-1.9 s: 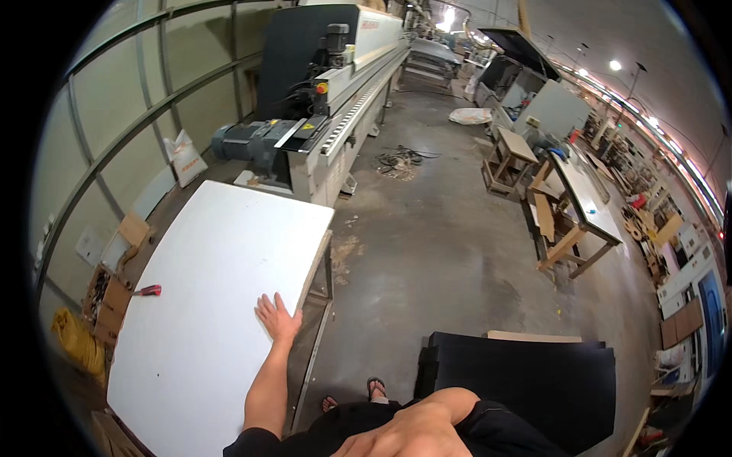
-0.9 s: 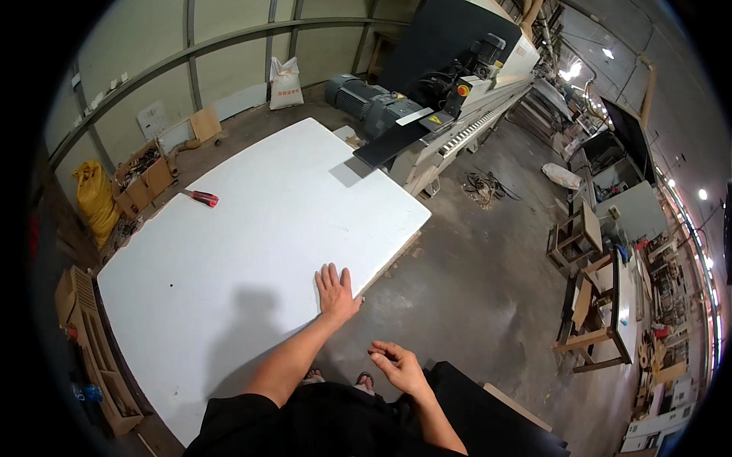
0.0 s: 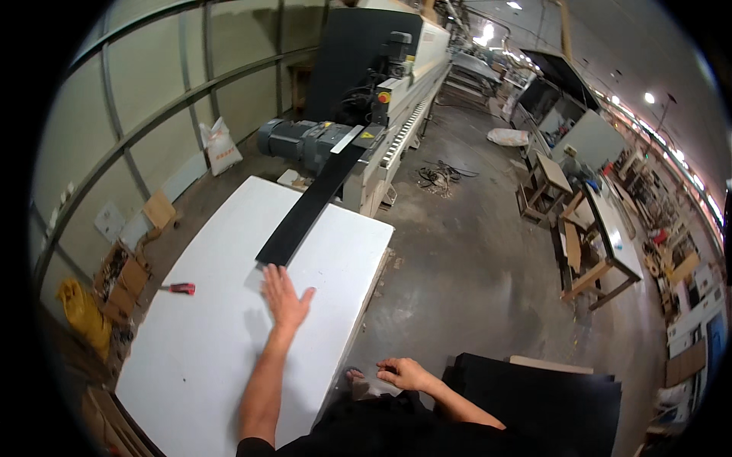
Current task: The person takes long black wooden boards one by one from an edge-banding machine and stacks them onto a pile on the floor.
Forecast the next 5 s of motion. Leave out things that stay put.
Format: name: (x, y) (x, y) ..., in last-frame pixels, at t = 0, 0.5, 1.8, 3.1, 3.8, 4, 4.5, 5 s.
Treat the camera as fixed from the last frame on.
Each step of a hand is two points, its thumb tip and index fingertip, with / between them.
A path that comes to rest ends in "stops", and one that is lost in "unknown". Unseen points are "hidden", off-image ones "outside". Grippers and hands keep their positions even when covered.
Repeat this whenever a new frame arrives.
long black wooden board: (313, 203) (328, 202) (295, 238) (279, 283) (298, 326) (329, 353) (477, 387) (542, 388)
left hand: (311, 291)/(280, 268) (291, 294)/(260, 262) (292, 273)/(267, 243) (237, 400)/(210, 360) outside outside (212, 393)/(197, 359) (234, 282)/(218, 250)
right hand: (379, 375)/(380, 364) (428, 386)/(429, 392) (444, 434)/(442, 439) (322, 357)/(317, 345) (281, 363)/(280, 363) (299, 387)/(295, 388) (438, 382)/(422, 380) (499, 394)/(488, 388)

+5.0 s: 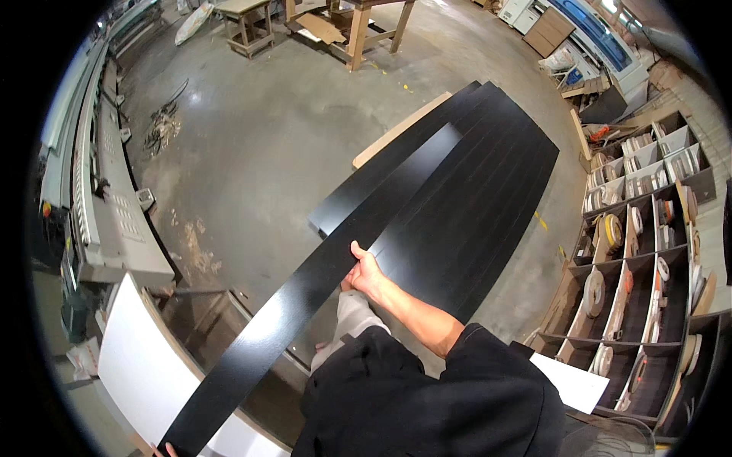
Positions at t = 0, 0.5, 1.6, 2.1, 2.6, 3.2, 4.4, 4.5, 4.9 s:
long black wooden board: (324, 272) (353, 177) (244, 210) (251, 241) (335, 183) (322, 171) (354, 176) (354, 176) (346, 180)
left hand: (169, 445)/(150, 446) (148, 415)/(138, 424) (103, 358)/(97, 329) (123, 389)/(110, 359) (176, 377)/(174, 384) (194, 304)/(189, 305) (321, 234)/(315, 239) (323, 232)/(318, 236) (324, 231)/(320, 235)
right hand: (353, 242)/(339, 247) (373, 174)/(357, 179) (377, 121)/(378, 123) (382, 131)/(374, 131) (385, 176)/(370, 185) (348, 206)/(344, 207) (350, 311)/(358, 302) stops

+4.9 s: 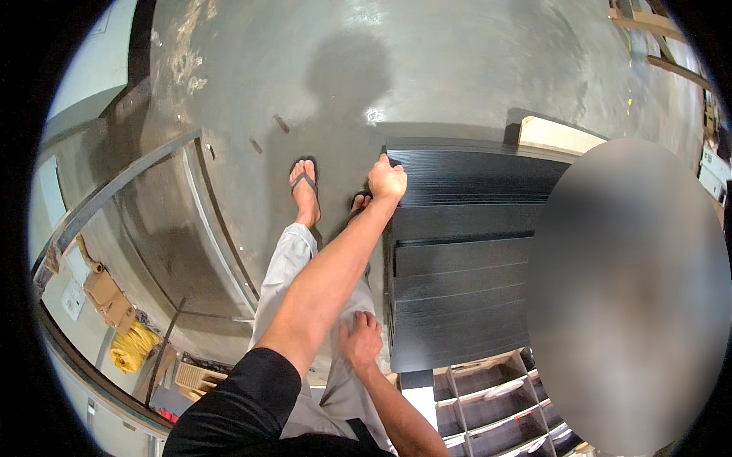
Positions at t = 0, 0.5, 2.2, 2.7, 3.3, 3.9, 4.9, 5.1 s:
long black wooden board: (515, 168) (476, 176) stops
long black wooden board: hidden hidden hidden hidden (59, 326) (73, 341) (118, 380) (130, 390)
left hand: (399, 167)/(388, 160) (387, 189)/(381, 192) unknown
right hand: (343, 326)/(359, 315) (360, 310)/(379, 298) (144, 341)/(151, 322) (137, 338)/(144, 322) (137, 349)/(144, 334) (114, 366)/(124, 359) (138, 398)/(141, 385) (158, 423)/(159, 415)

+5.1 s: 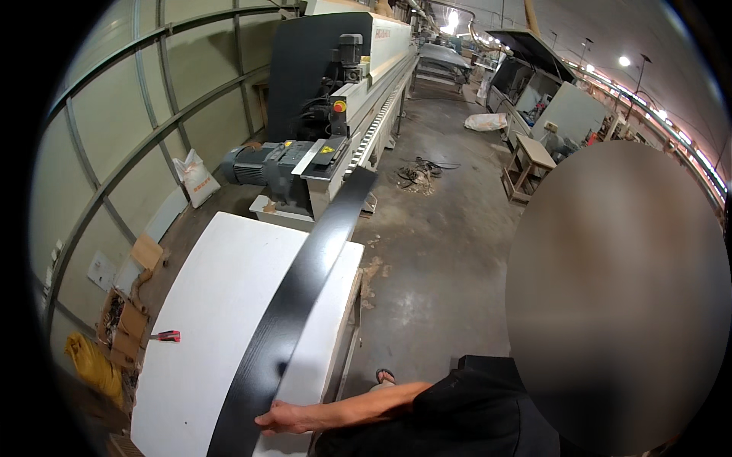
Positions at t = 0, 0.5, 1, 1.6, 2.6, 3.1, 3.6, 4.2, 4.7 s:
long black wooden board: (258, 377) (337, 306) (363, 330) (348, 338) (384, 374) (493, 367) (502, 334) (496, 333) (464, 320)
left hand: outside (230, 404)/(196, 379) (276, 327)/(247, 303) (208, 285)/(176, 271) (211, 323)/(198, 289) (212, 330)/(199, 331) (226, 312)/(210, 315) (241, 325)/(231, 319) (373, 360)/(377, 350)
right hand: (257, 414)/(263, 413) (352, 321)/(316, 319) (524, 312)/(505, 304) (550, 345)/(537, 344) (536, 369)/(529, 373) (522, 369)/(515, 362) (533, 331)/(529, 338) (536, 320)/(528, 308) (514, 303)/(499, 302)

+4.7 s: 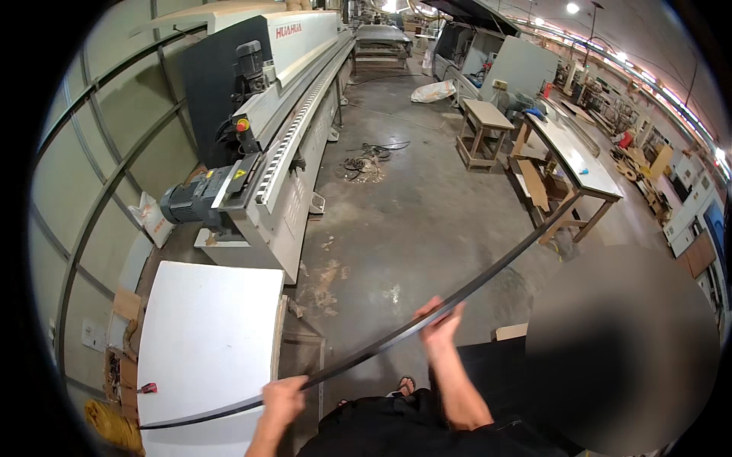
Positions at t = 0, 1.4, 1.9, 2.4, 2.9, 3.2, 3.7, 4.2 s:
long black wooden board: (395, 337) (348, 355) (353, 336) (358, 347) (350, 365) (395, 364) (513, 320) (524, 312)
left hand: (304, 392)/(306, 382) (226, 405)/(220, 404) (310, 365)/(303, 359) (215, 391)/(207, 386) (150, 372)/(147, 369) (177, 382)/(167, 368) (210, 366)/(201, 377) (249, 317)/(236, 321)
right hand: (459, 302)/(439, 305) (450, 303)/(422, 299) (458, 271)/(431, 269) (512, 270)/(486, 267) (480, 313)/(465, 317) (485, 326)/(475, 323) (496, 336)/(484, 323) (494, 348)/(485, 342)

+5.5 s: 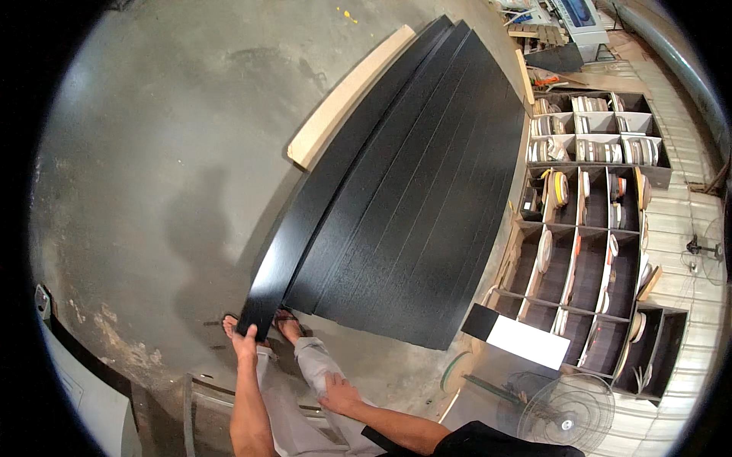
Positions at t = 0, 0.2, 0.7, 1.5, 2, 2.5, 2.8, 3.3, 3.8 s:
long black wooden board: (326, 177) (329, 181) (334, 177) (378, 133) stops
left hand: (257, 326)/(243, 321) (260, 305)/(245, 305) (281, 280)/(274, 292) (289, 300)/(286, 303) (217, 437)/(213, 430) unknown
right hand: (322, 399)/(332, 373) (323, 404)/(331, 378) (335, 403)/(343, 375) (344, 393)/(347, 363) (331, 356)/(335, 341) (313, 290)/(315, 289) (325, 332)/(328, 332) (260, 443)/(261, 432) outside

